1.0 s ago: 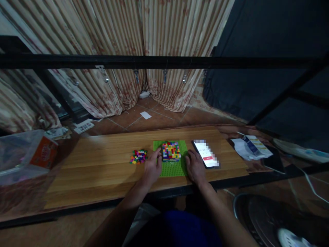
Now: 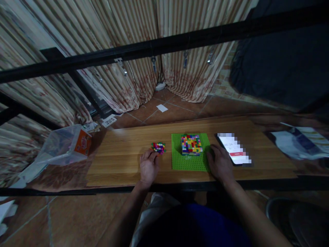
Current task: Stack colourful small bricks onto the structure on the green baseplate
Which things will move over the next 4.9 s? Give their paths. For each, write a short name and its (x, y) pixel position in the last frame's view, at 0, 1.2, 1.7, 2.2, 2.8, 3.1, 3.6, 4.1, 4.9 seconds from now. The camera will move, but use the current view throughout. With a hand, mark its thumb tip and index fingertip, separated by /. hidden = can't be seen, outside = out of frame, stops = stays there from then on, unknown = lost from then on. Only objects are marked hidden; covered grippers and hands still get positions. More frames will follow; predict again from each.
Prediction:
left hand: (156, 157)/(159, 154) (185, 146)/(188, 145) (185, 146)/(190, 139) (184, 146)/(189, 137) (185, 147)/(191, 139) (186, 147)/(192, 140) (174, 154)/(176, 144) (161, 154)/(162, 150) (171, 149)/(173, 148)

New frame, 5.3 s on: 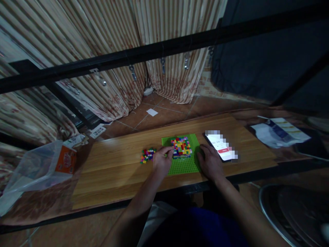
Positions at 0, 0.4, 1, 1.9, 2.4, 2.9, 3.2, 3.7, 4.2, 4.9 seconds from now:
left hand: (172, 150)/(175, 149) (173, 149)/(176, 148) (174, 147)/(173, 145) (174, 148)/(172, 146) (174, 149)/(172, 146) (174, 149)/(172, 146) (174, 149)/(173, 146) (153, 162)/(154, 157) (154, 159)/(156, 157) (155, 160)/(158, 158)

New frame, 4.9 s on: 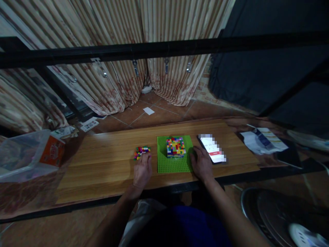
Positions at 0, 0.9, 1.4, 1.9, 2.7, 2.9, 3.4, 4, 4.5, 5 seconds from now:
small orange brick: (148, 154) (169, 145) (167, 145) (168, 144) hidden hidden hidden hidden hidden hidden
small purple brick: hidden hidden hidden hidden hidden hidden hidden (163, 151) (171, 147) (171, 147)
left hand: (149, 158)/(152, 157) (167, 148)/(170, 148) (165, 149)/(167, 145) (167, 147)/(167, 145) (164, 150)/(165, 148) (152, 157)/(154, 154) (145, 159)/(149, 156) (162, 153)/(165, 153) (170, 149)/(173, 148) (172, 149)/(171, 148)

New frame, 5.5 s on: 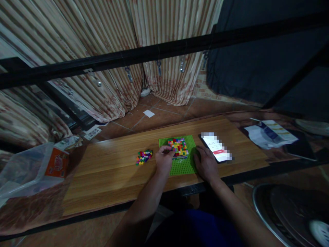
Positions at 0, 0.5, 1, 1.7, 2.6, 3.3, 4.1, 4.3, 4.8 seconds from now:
left hand: (174, 151)/(172, 150) (171, 153)/(170, 150) (149, 159)/(151, 156) (167, 152)/(171, 151) (170, 153)/(172, 148) (170, 150)/(169, 146) (159, 154)/(160, 150) (145, 161)/(146, 158) (146, 163)/(148, 160)

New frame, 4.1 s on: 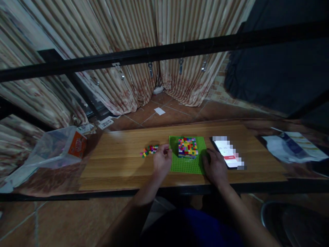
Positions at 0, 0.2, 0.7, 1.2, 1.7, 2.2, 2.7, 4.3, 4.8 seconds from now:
small toy brick: hidden hidden (154, 153) (178, 146) (179, 141) (177, 144) (178, 144) hidden hidden
left hand: (169, 150)/(170, 146) (154, 155)/(155, 152) (154, 157)/(156, 155) (175, 151)/(179, 148) (177, 150)/(180, 139) (176, 150)/(177, 140) (179, 145)/(176, 141) unknown

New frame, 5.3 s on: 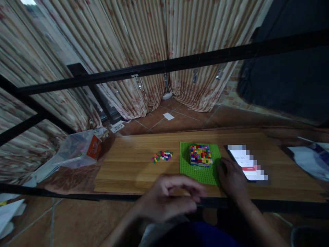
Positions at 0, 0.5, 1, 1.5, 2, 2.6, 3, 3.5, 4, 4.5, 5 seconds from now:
small pink-purple brick: (153, 158) (151, 159) (161, 159) (187, 158) (188, 158) hidden hidden hidden hidden (196, 154) (195, 155)
left hand: (181, 233)/(181, 218) (152, 161)/(156, 159) (160, 161)/(163, 160) (186, 160)/(190, 160) (186, 159)/(190, 159) (180, 165)/(184, 164) (180, 165)/(183, 166) (179, 165)/(182, 166) (179, 165)/(182, 165) (194, 157)/(197, 157) (194, 156)/(195, 154)

